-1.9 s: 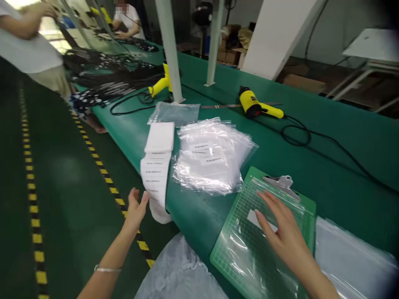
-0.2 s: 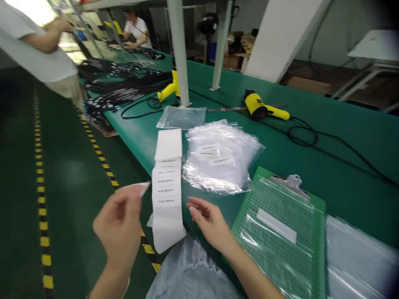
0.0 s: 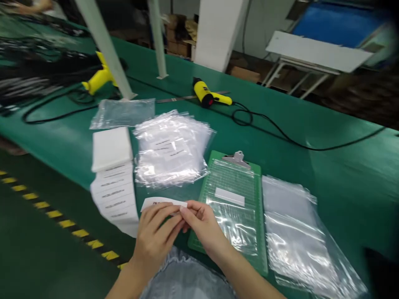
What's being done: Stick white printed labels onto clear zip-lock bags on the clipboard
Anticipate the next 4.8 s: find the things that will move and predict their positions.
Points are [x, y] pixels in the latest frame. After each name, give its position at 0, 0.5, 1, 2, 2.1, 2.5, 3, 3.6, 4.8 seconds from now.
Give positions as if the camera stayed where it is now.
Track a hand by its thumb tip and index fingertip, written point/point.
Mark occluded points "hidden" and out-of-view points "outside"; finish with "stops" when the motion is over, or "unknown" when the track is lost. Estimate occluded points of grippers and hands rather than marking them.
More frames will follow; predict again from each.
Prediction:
white printed label: [164, 203] [238, 203] [240, 204] [243, 203] [243, 202] [245, 203] [248, 198] [235, 193] [233, 193]
clear zip-lock bag: [230, 206] [230, 206] [229, 200] [229, 200] [230, 198] [231, 199] [232, 200] [232, 198] [232, 196]
left hand: [180, 221]/[187, 220] [216, 192]/[216, 180] [219, 191]/[223, 160] [218, 192]/[224, 164] [217, 194]/[224, 165] [210, 196]/[223, 165] [210, 196]/[224, 165] stops
right hand: [183, 207]/[176, 214] [252, 210]/[245, 208] [251, 210]/[246, 210] [254, 210]/[252, 208] [254, 209]/[252, 209] [256, 210]/[256, 209] [257, 203]/[257, 205] [243, 194]/[241, 198] [241, 195]/[241, 199]

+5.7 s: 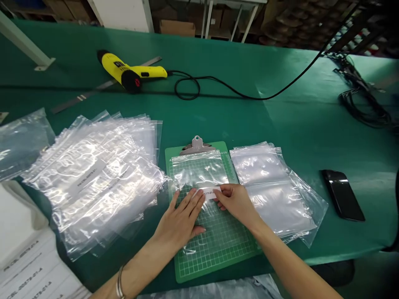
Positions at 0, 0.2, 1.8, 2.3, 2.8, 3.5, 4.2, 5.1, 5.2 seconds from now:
folded white label backing strip: [25, 245] [25, 245] [25, 245] [25, 245] [23, 294] outside outside outside outside
white printed label: [208, 194] [209, 194] [38, 128] [82, 166] [107, 188] stops
clear zip-lock bag: [203, 199] [205, 200] outside [117, 191] [108, 191] stops

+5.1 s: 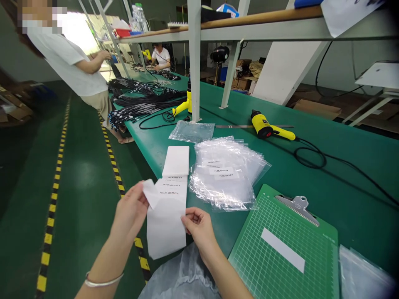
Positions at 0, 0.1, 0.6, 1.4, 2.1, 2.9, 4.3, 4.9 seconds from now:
folded white label backing strip: [171, 195] [172, 192] [179, 170] stops
white printed label: [150, 193] [138, 192] [229, 229] hidden [321, 282] [307, 262] [311, 262] [316, 263]
clear zip-lock bag: hidden hidden outside outside [317, 262] [307, 239] [307, 241] [300, 237]
left hand: [142, 183]/[144, 183] [127, 181]/[127, 177] [239, 260]/[239, 248] outside [271, 248]/[288, 221] [260, 228]/[281, 195] [258, 229]/[277, 199] [259, 231]/[276, 200]
right hand: [180, 216]/[182, 215] [182, 220]/[184, 220] [240, 239]/[234, 236] unknown

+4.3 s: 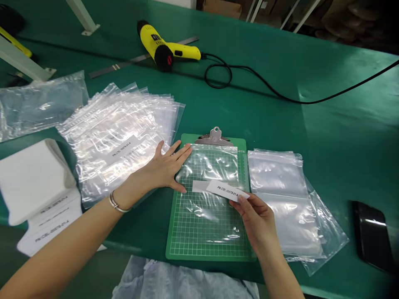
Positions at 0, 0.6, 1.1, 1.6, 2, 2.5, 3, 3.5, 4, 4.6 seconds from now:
white printed label: [228, 191] [233, 189] [231, 188] [214, 187] [215, 188] [216, 187] [215, 188] stops
right hand: [240, 196]/[239, 193] [240, 196]/[243, 194] [239, 195]/[241, 193] [221, 185]/[221, 185] [220, 185]/[221, 186] [221, 186]/[222, 187] [219, 186]/[220, 187] [220, 186]/[221, 187] [219, 186]/[220, 187] [218, 184]/[217, 188]

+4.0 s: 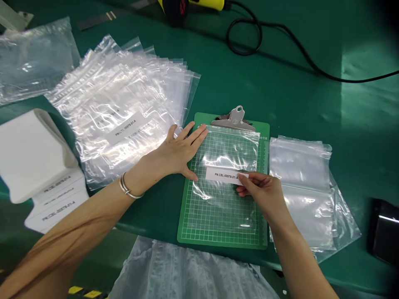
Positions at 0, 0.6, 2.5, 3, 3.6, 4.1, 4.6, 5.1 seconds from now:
folded white label backing strip: [42, 169] [42, 169] [42, 169] [81, 186] [41, 213] [40, 215] [26, 217] [59, 210]
white printed label: [227, 176] [226, 176] [123, 128] [125, 119] stops
clear zip-lock bag: [225, 179] [222, 181] [123, 130] [126, 124] stops
left hand: [198, 176]/[210, 130] [216, 203]/[225, 178] [102, 101]/[91, 80] [17, 246]/[20, 229] [5, 294]/[17, 277] [4, 289]/[24, 279] unknown

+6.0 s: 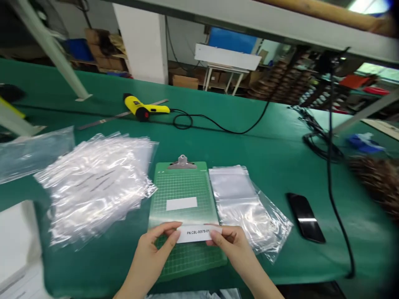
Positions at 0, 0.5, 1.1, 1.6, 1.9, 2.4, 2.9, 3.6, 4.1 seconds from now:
white printed label: [198, 233] [282, 221] [236, 209] [190, 222] [192, 220] [194, 218] [193, 217] [198, 204] [196, 202]
clear zip-lock bag: [240, 203] [238, 206] [187, 217] [176, 210] [179, 206] stops
left hand: [178, 229]/[180, 224] [232, 220]/[238, 215] [178, 241]/[180, 226] [167, 204]/[164, 170] [166, 202]/[165, 171] [164, 209]/[166, 170] stops
right hand: [209, 230]/[202, 230] [290, 226]/[287, 224] [242, 214]/[242, 213] [199, 222]/[195, 220] [201, 219]/[199, 216] [201, 217]/[199, 214] [200, 216]/[199, 214] [202, 202]/[203, 202] [200, 200]/[201, 200]

